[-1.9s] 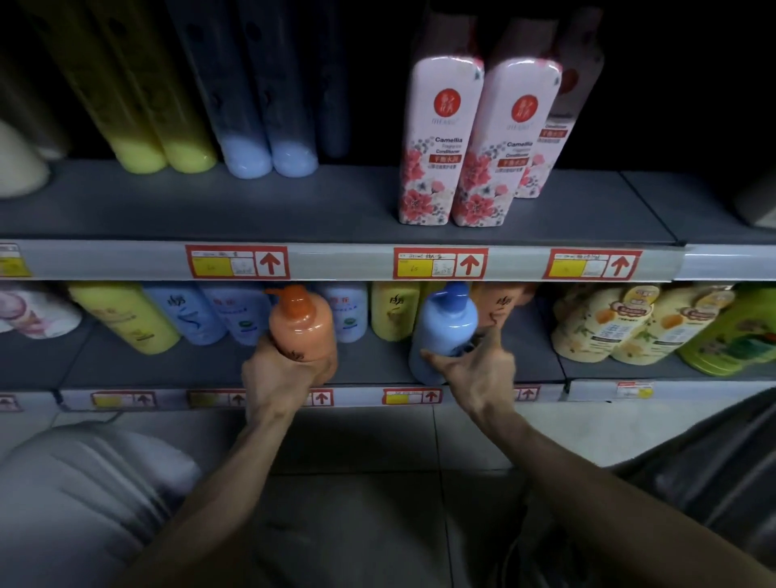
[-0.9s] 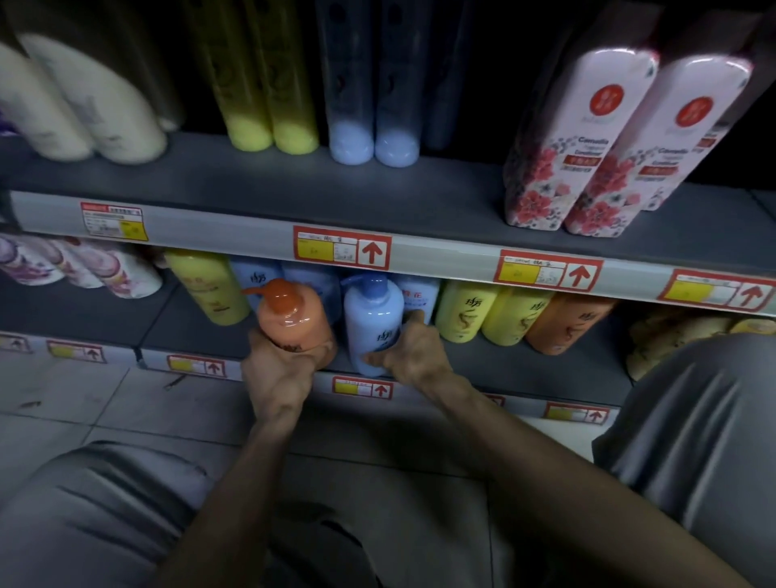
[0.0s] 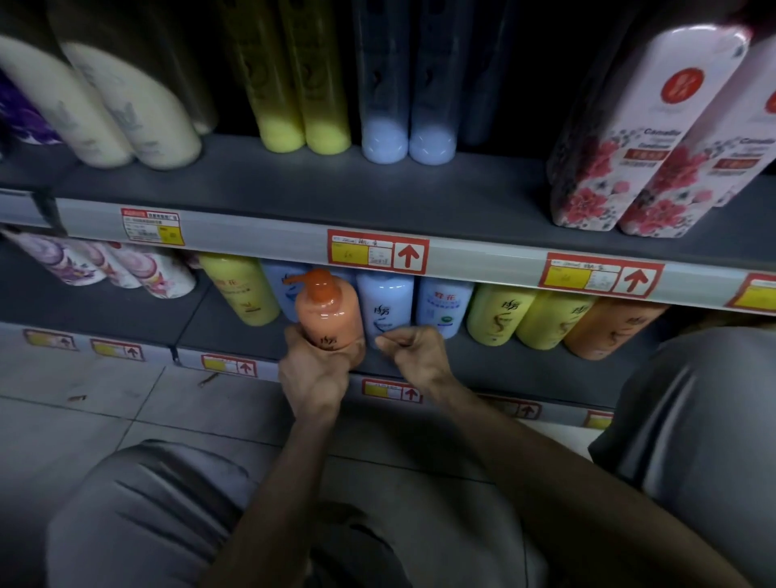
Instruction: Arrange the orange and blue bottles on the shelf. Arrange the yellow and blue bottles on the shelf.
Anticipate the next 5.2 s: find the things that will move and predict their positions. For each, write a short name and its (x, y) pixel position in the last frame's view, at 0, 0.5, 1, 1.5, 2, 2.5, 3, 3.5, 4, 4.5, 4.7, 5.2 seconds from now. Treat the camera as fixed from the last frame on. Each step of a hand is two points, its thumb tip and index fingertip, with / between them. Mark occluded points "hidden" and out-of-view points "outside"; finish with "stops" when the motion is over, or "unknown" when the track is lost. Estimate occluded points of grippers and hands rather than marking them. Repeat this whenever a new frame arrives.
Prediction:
orange pump bottle: (330, 315) (332, 310) (339, 313) (439, 330) (577, 349) (689, 360) (697, 352) (685, 336) (676, 332) stops
left hand: (363, 343)/(308, 326) (362, 339)/(309, 322) (363, 355)/(329, 315) (436, 380)/(430, 339) (567, 396)/(567, 360) (675, 401)/(663, 368) (674, 387)/(684, 388) (695, 390)/(686, 355) (709, 389)/(654, 338) (625, 384)/(636, 384) (515, 373)/(524, 376) (502, 346)/(494, 314)
right hand: (375, 344)/(376, 345) (381, 320)/(380, 321) (342, 365)/(352, 334) (434, 379)/(446, 350) (583, 373)/(594, 364) (684, 406)/(693, 394) (688, 388)/(695, 393) (685, 373)/(685, 355) (673, 388)/(687, 346) (624, 386)/(616, 390) (571, 386)/(560, 379) (511, 343)/(505, 319)

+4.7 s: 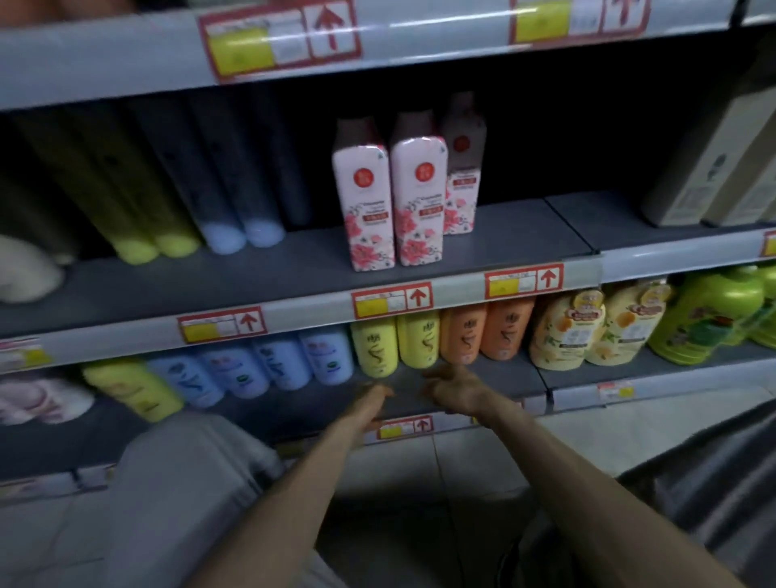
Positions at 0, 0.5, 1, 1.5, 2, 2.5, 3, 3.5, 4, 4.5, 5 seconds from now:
left hand: (389, 394)/(398, 394) (380, 374)/(375, 349) (331, 373)/(324, 351) (328, 374)/(329, 362) (435, 393)/(439, 352) (470, 356)/(473, 341) (505, 339)/(509, 328) (443, 384)/(455, 371) (244, 397)/(251, 395) (221, 386)/(219, 364) (114, 408)/(119, 412)
right hand: (431, 391)/(427, 388) (383, 369)/(379, 351) (355, 392)/(339, 368) (340, 397)/(325, 366) (464, 362)/(471, 360) (485, 358)/(487, 350) (504, 340)/(511, 333) (456, 361)/(452, 363) (293, 410)/(293, 386) (234, 418)/(245, 365) (178, 443)/(191, 393)

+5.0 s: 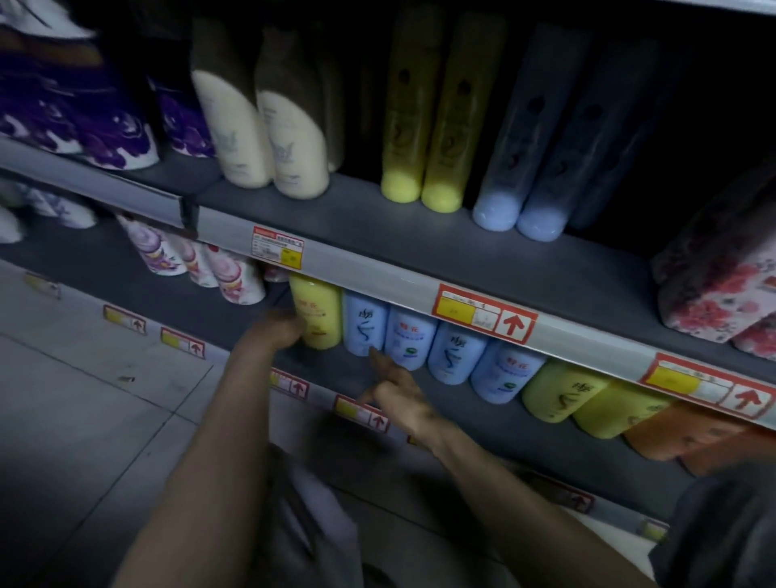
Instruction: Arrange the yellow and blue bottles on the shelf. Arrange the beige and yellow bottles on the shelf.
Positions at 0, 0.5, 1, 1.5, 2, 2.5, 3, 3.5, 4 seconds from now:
left hand: (300, 324)/(297, 327) (320, 313)/(316, 303) (267, 288)/(267, 297) (236, 164)/(187, 132) (241, 160)/(231, 143) (407, 200)/(385, 185) (406, 206)/(409, 183) (513, 236)/(530, 219) (535, 231)/(544, 220)
right hand: (356, 395)/(371, 345) (312, 354)/(312, 326) (307, 345)/(288, 331) (291, 184)/(303, 151) (298, 187)/(310, 167) (489, 256)/(493, 231) (447, 225)/(441, 201) (563, 265)/(556, 234) (572, 263)/(560, 230)

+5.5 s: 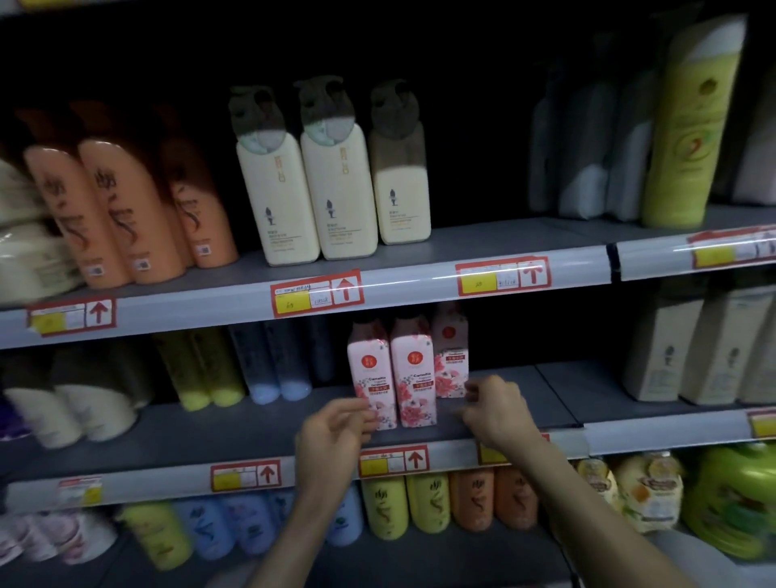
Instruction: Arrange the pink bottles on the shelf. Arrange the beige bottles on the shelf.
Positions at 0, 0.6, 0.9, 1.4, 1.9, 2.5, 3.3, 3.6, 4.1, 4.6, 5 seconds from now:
left hand: (355, 421)/(367, 409) (470, 405)/(446, 375) (476, 407)/(457, 375) (486, 431)/(480, 388) (480, 450)/(484, 400) (460, 430)/(454, 373) (295, 229)/(272, 208) (294, 229)/(270, 210) (389, 213)/(391, 188) (425, 205)/(397, 200) (418, 217)/(404, 213)
right hand: (457, 412)/(465, 406) (482, 396)/(490, 371) (465, 395)/(464, 384) (484, 407)/(478, 399) (469, 421)/(470, 403) (472, 394)/(471, 397) (360, 227)/(376, 239) (372, 221)/(382, 237) (436, 224)/(427, 226) (430, 238)/(425, 238) (440, 230)/(429, 237)

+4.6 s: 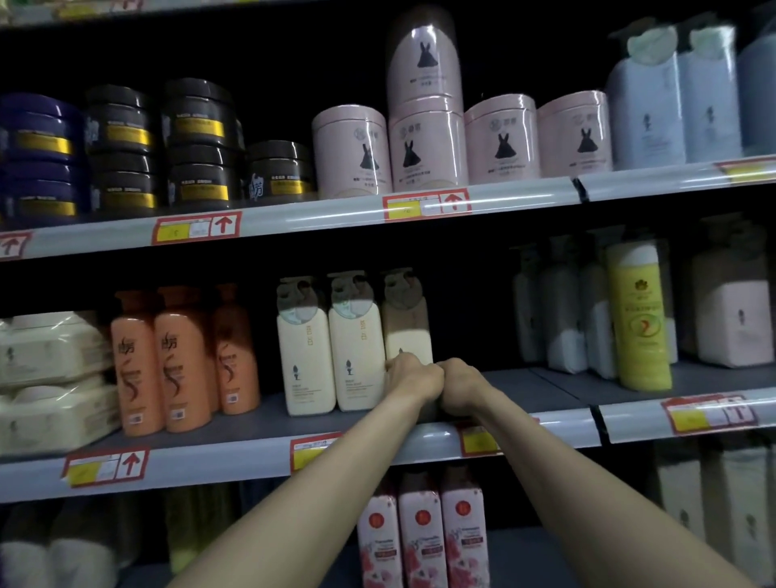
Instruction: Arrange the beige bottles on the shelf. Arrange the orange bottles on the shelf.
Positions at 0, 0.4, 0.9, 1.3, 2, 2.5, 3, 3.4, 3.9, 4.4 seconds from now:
beige pump bottle: (409, 333) (411, 334) (411, 336) (413, 332) (409, 340) (404, 342) (395, 343) stops
tall orange bottle: (235, 353) (235, 353) (235, 353) (235, 353) (235, 353) (235, 353) (235, 353) (235, 353) (234, 345) (220, 350)
left hand: (429, 369)/(405, 361) (423, 379)/(411, 372) (422, 398)/(419, 385) (430, 377)/(403, 367) (403, 379)/(400, 383) (384, 382)/(376, 360) (144, 421)/(157, 396) (214, 401)/(230, 395) (221, 397)/(232, 392) (196, 402)/(200, 403)
right hand: (434, 394)/(430, 392) (443, 391)/(433, 392) (440, 389)/(437, 392) (433, 386)/(443, 387) (444, 394)/(436, 399) (429, 389)/(427, 384) (227, 419)/(231, 413) (239, 394)/(250, 397) (231, 405)/(238, 405) (225, 412)/(220, 413)

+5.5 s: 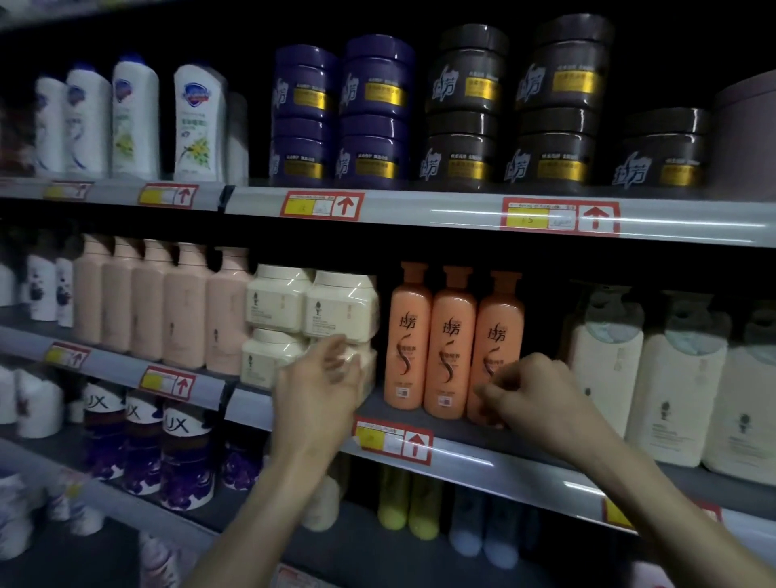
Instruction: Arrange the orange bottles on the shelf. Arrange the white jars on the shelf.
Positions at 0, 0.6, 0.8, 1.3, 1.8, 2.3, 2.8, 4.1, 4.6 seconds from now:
left hand: (356, 351)/(342, 325) (343, 363)/(317, 312) (348, 369)/(312, 311) (325, 385)/(263, 330) (328, 386)/(266, 331) (331, 389)/(264, 355) (332, 389)/(264, 355) (452, 392)/(403, 381) (455, 393)/(399, 381)
right hand: (478, 385)/(487, 407) (330, 394)/(362, 319) (328, 386)/(359, 317) (339, 407)/(350, 328) (340, 409)/(354, 329) (336, 393)/(349, 379) (338, 400)/(351, 381) (482, 399)/(505, 411) (485, 402)/(509, 412)

